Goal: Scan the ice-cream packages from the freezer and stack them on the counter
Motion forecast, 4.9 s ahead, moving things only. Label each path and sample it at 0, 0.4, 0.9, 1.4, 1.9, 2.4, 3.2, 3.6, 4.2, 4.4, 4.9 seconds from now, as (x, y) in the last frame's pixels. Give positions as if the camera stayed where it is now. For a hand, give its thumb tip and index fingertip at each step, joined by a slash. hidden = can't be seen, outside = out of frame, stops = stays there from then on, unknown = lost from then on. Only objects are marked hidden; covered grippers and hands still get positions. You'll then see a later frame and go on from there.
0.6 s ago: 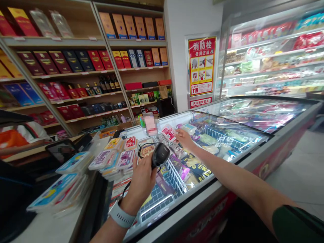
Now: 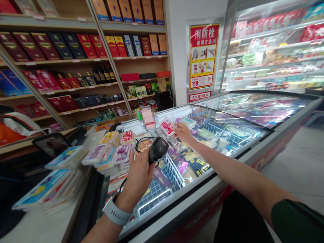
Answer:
red-label ice-cream package: (168, 128) (168, 128) (168, 129) (173, 124) (180, 124) (177, 126) (171, 129) (171, 129) (171, 129) hidden hidden
purple-label ice-cream package: (122, 153) (122, 153) (122, 153) (122, 153) (122, 153) (122, 153) (122, 153) (129, 154) (159, 137) (168, 131) (167, 131)
right hand: (173, 129)/(173, 128) (173, 129)/(173, 128) (172, 130)/(172, 129) (178, 126)/(179, 123) (186, 126)/(185, 124) (180, 130)/(181, 130) (130, 158)/(126, 152) (141, 151)/(134, 149) unknown

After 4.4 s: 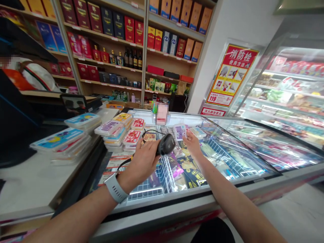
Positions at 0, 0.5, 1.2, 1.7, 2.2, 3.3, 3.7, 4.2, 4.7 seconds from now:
black barcode scanner: (166, 145) (165, 145) (166, 145) (166, 145) (166, 146) (167, 146) (167, 145) (165, 143) (162, 140)
purple-label ice-cream package: (179, 133) (179, 132) (178, 132) (178, 132) (179, 131) (188, 130) stops
right hand: (181, 136)/(181, 136) (182, 136)/(181, 135) (181, 136)/(181, 135) (181, 136)/(181, 135) (182, 136)/(182, 134) (190, 136)/(189, 135) (187, 134)/(187, 131) (164, 138)/(160, 131) (142, 133)/(135, 125)

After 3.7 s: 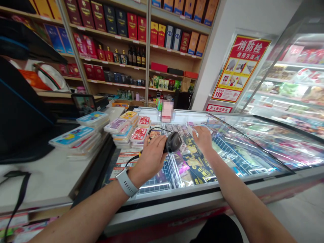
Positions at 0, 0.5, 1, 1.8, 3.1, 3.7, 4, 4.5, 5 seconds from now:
black barcode scanner: (173, 142) (172, 140) (169, 137) (181, 136) (169, 135) stops
red-label ice-cream package: (144, 121) (144, 121) (142, 121) (161, 123) (185, 126) stops
left hand: (165, 152)/(168, 138) (164, 150)/(168, 136) (162, 147)/(164, 134) (173, 146)/(176, 132) (165, 143)/(167, 137) stops
right hand: (193, 132)/(193, 128) (170, 135)/(166, 128) (148, 130)/(141, 122) (165, 125)/(162, 121) (185, 132)/(186, 130) (185, 132)/(184, 129) stops

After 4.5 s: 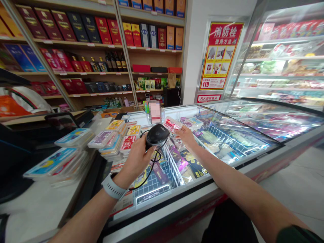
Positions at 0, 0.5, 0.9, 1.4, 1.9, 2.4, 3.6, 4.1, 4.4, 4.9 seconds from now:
red-label ice-cream package: (172, 125) (172, 126) (172, 126) (184, 118) (199, 118) (197, 120) stops
red-label ice-cream package: (128, 143) (128, 143) (128, 143) (128, 143) (128, 143) (128, 143) (128, 143) (143, 137) (152, 134) (165, 129)
right hand: (174, 130)/(173, 127) (174, 131)/(173, 127) (173, 130)/(172, 128) (188, 120)/(187, 118) (201, 121)/(197, 118) (202, 125)/(197, 120) unknown

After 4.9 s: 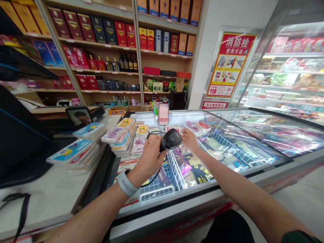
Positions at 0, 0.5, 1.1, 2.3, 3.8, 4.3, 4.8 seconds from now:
black barcode scanner: (171, 140) (165, 136) (165, 136) (166, 136) (167, 137) (170, 136) (173, 138)
red-label ice-cream package: (173, 131) (179, 127) (178, 128) (179, 127) (192, 126) stops
left hand: (166, 150)/(169, 140) (162, 145)/(162, 139) (162, 145)/(163, 138) (162, 145)/(163, 138) (163, 147)/(164, 136) (164, 148)/(165, 133) (166, 151)/(167, 136)
right hand: (178, 135)/(181, 134) (183, 132)/(186, 133) (182, 132)/(186, 134) (185, 131)/(187, 131) (195, 129)/(193, 126) (159, 144)/(157, 135) unknown

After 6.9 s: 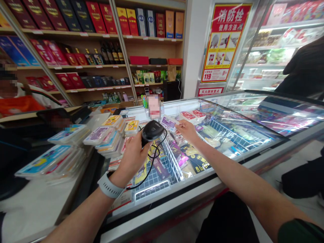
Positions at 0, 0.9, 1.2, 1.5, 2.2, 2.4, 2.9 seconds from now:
purple-label ice-cream package: (169, 124) (169, 124) (169, 124) (169, 124) (191, 109) (203, 113) (200, 113)
right hand: (175, 126)/(177, 127) (173, 126)/(176, 128) (174, 126)/(176, 128) (174, 126)/(176, 128) (197, 112)/(198, 111) (208, 116)/(208, 114) (203, 115)/(200, 113)

